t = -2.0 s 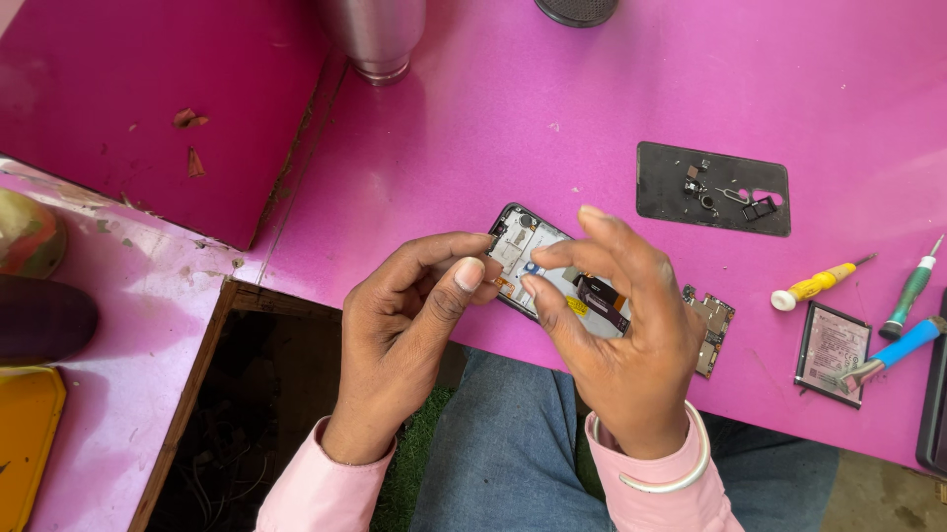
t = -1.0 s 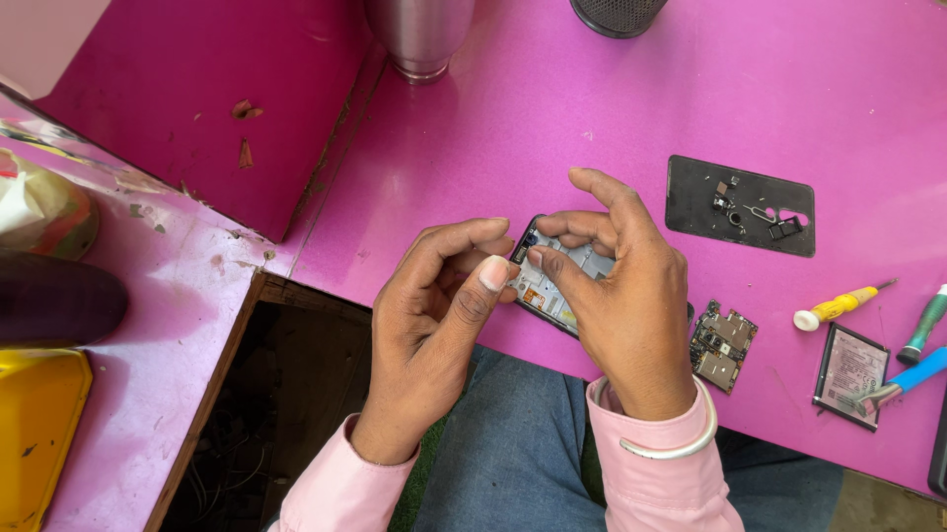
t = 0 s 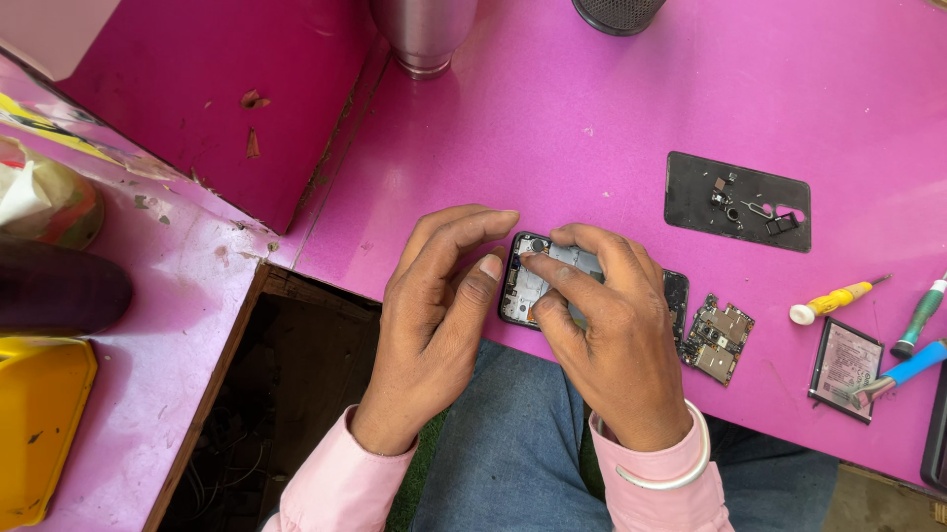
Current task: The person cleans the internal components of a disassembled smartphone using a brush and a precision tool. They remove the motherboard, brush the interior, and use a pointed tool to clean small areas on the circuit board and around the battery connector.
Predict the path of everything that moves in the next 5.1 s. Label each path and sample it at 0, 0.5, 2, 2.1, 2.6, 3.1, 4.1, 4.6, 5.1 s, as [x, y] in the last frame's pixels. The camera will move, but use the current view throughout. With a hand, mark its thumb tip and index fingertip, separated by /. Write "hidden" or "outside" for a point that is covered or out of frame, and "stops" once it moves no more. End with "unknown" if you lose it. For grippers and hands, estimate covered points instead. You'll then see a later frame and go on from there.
opened smartphone chassis: [589, 291] [587, 301] [555, 298] [553, 299] [547, 310] [555, 331] [606, 376] stops
tiny blue camera module: hidden hidden hidden hidden [516, 278] [601, 294] [642, 305] hidden hidden
left hand: [488, 259]/[512, 219] [488, 273]/[511, 228] [466, 269]/[494, 225] [467, 270]/[489, 233] [532, 346]/[511, 221] [517, 308]/[523, 273] [595, 407]/[598, 323] [598, 407]/[601, 323] [595, 415]/[600, 323]
right hand: [542, 298]/[532, 257] [542, 309]/[530, 269] [506, 278]/[508, 255] [505, 273]/[508, 255] [536, 288]/[533, 269] [635, 297]/[611, 285] [648, 323]/[654, 300] [653, 363]/[646, 318] [669, 365]/[653, 309]

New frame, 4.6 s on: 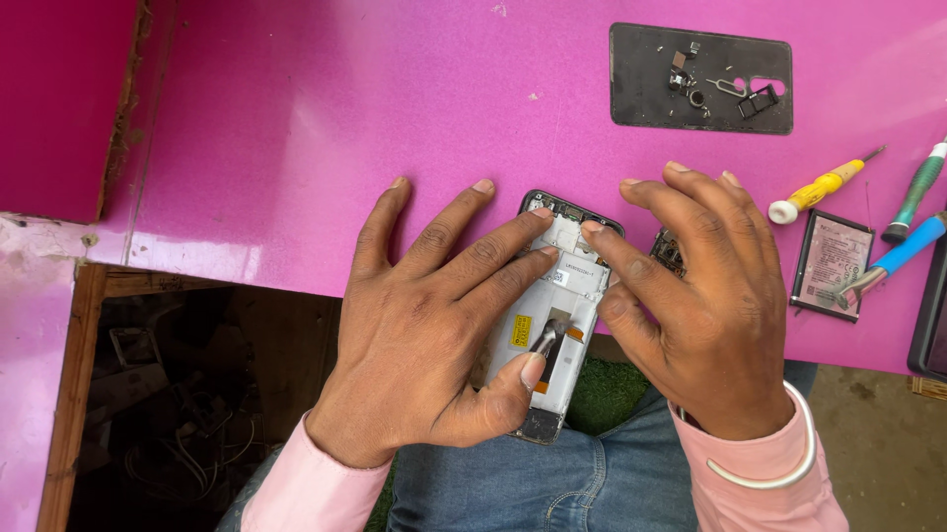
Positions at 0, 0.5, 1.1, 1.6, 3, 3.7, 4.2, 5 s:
opened smartphone chassis: [550, 315] [549, 315] [548, 318] [547, 322] [570, 334] [596, 318] [601, 318] [584, 310]
phone motherboard: [667, 254] [667, 254] [667, 254] [667, 254] [667, 254] [684, 261] [698, 257] [546, 251]
left hand: [537, 359]/[542, 249] [534, 369]/[540, 249] [525, 383]/[539, 252] [528, 390]/[541, 260] [539, 427]/[541, 272] [564, 381]/[539, 277] [565, 386]/[534, 289] [552, 342]/[489, 184]
right hand: [611, 288]/[597, 236] [628, 291]/[605, 223] [613, 295]/[591, 216] [592, 308]/[593, 222] [675, 341]/[755, 256] [670, 311]/[722, 244] [685, 300]/[744, 231] [553, 308]/[592, 232]

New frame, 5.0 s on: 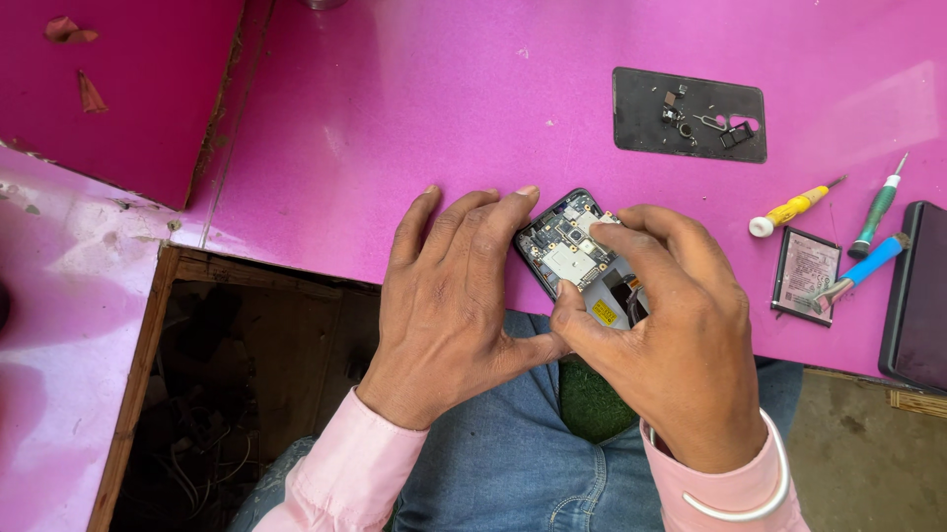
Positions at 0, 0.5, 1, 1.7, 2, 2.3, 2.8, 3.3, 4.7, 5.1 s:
phone motherboard: [567, 244] [568, 242] [570, 241] [571, 239] [574, 241] [573, 240] [575, 236] [582, 240] [586, 235] [602, 256]
left hand: [570, 324]/[526, 185] [572, 331]/[527, 186] [584, 336]/[532, 194] [576, 334]/[544, 248] [572, 335]/[544, 249] [575, 335]/[546, 249] [583, 327]/[548, 246] [587, 333]/[556, 210] [600, 412]/[571, 218] [602, 395]/[577, 232]
right hand: [572, 292]/[604, 227] [563, 291]/[596, 226] [561, 292]/[588, 237] [563, 293]/[585, 240] [580, 277]/[589, 240] [647, 292]/[624, 228] [576, 304]/[611, 220] [610, 295]/[618, 188] [633, 240]/[627, 226] [638, 242]/[627, 222]

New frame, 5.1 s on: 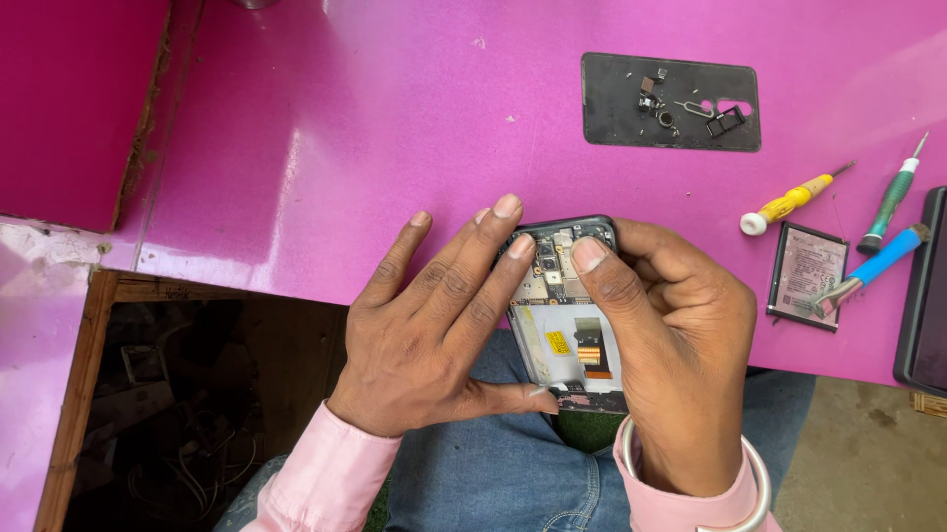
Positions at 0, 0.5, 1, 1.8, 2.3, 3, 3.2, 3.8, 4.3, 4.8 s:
opened smartphone chassis: [570, 315] [569, 311] [569, 315] [545, 341] [539, 393] [541, 417] [541, 420] [547, 415] [554, 420] [565, 411]
phone motherboard: [559, 265] [560, 262] [563, 267] [544, 298] [536, 352] [536, 405] [538, 411] [541, 344] [547, 346] [563, 331]
left hand: [564, 418]/[526, 241] [563, 415]/[525, 240] [563, 409]/[532, 245] [552, 388]/[465, 205] [544, 373]/[528, 325] [585, 412]/[565, 363] [581, 415]/[561, 367] [563, 371]/[559, 322] [560, 370]/[560, 343] [570, 383]/[571, 341]
right hand: [592, 251]/[583, 227] [589, 254]/[579, 227] [585, 283]/[579, 236] [584, 318]/[573, 277] [607, 380]/[601, 325] [623, 412]/[610, 366] [624, 412]/[612, 365] [593, 389]/[601, 327] [603, 401]/[600, 341] [618, 384]/[617, 334]

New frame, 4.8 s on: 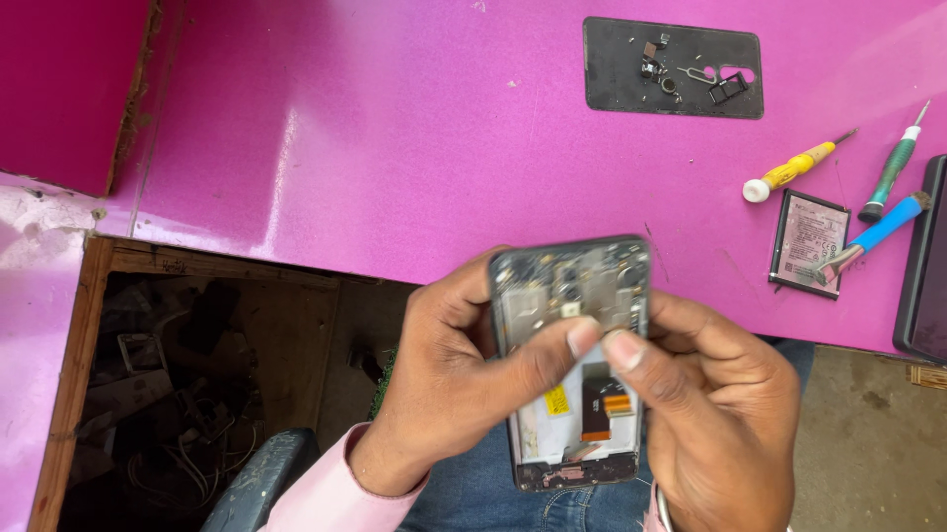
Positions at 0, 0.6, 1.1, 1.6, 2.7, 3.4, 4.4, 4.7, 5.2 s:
opened smartphone chassis: [573, 366] [606, 357] [583, 317] [560, 245] [676, 235] [674, 239] [690, 247] [663, 233] [620, 229]
phone motherboard: [570, 288] [612, 279] [578, 243] [517, 185] [644, 178] [645, 190] [657, 201] [621, 197] [570, 205]
left hand: [578, 334]/[579, 294] [581, 336]/[608, 295] [558, 300]/[574, 259] [538, 263]/[508, 181] [520, 378]/[531, 369] outside [771, 364]/[813, 171] [594, 257]/[563, 75] [599, 303]/[552, 145]
right hand: [625, 341]/[622, 293] [657, 330]/[657, 279] [667, 319]/[672, 254] [555, 349]/[691, 217] [672, 313]/[793, 193] [672, 315]/[769, 193] [655, 317]/[804, 191] [661, 301]/[789, 152] [634, 305]/[728, 163]

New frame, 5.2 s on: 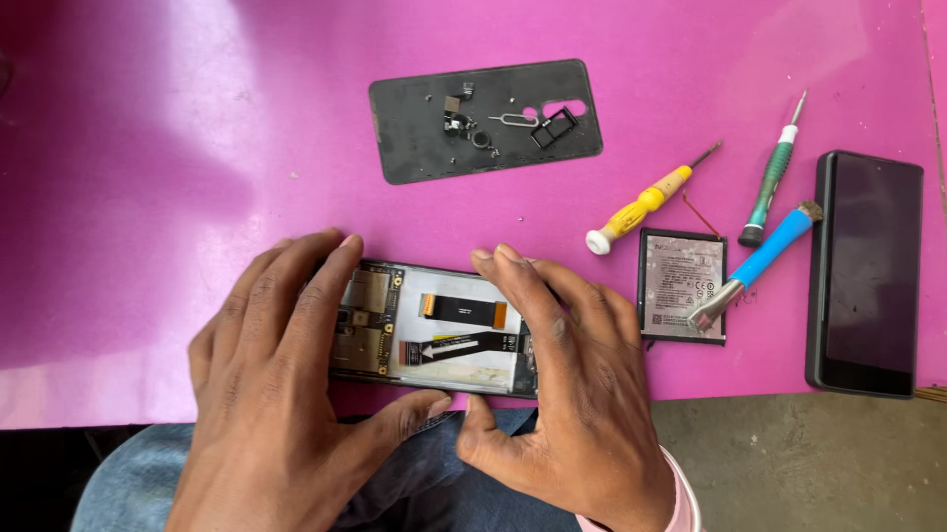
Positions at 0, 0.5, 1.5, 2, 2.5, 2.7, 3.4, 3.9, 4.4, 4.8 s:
opened smartphone chassis: [434, 330] [427, 332] [430, 335] [421, 343] [433, 337] [429, 332] [418, 317] [432, 312] [452, 308] [450, 310]
phone motherboard: [360, 319] [350, 345] [350, 345] [350, 345] [350, 345] [350, 345] [348, 358] [362, 354] [386, 346] [384, 347]
blue-handled brush: [755, 266] [755, 266] [755, 266] [755, 266] [755, 266] [755, 266] [754, 251] [767, 231] [637, 334] [582, 394]
left hand: [438, 409]/[343, 247] [365, 411]/[248, 290] [380, 414]/[284, 271] [381, 420]/[274, 273] [399, 414]/[287, 277] [391, 401]/[292, 271] [421, 413]/[299, 269] [414, 423]/[295, 300] [430, 418]/[321, 297] [431, 413]/[321, 289]
right hand: [476, 405]/[512, 255] [490, 397]/[512, 254] [497, 393]/[527, 260] [495, 399]/[528, 259] [494, 388]/[520, 258] [486, 392]/[518, 258] [703, 324]/[724, 290] [772, 278]/[769, 271] [572, 341]/[571, 325] [495, 389]/[487, 346]

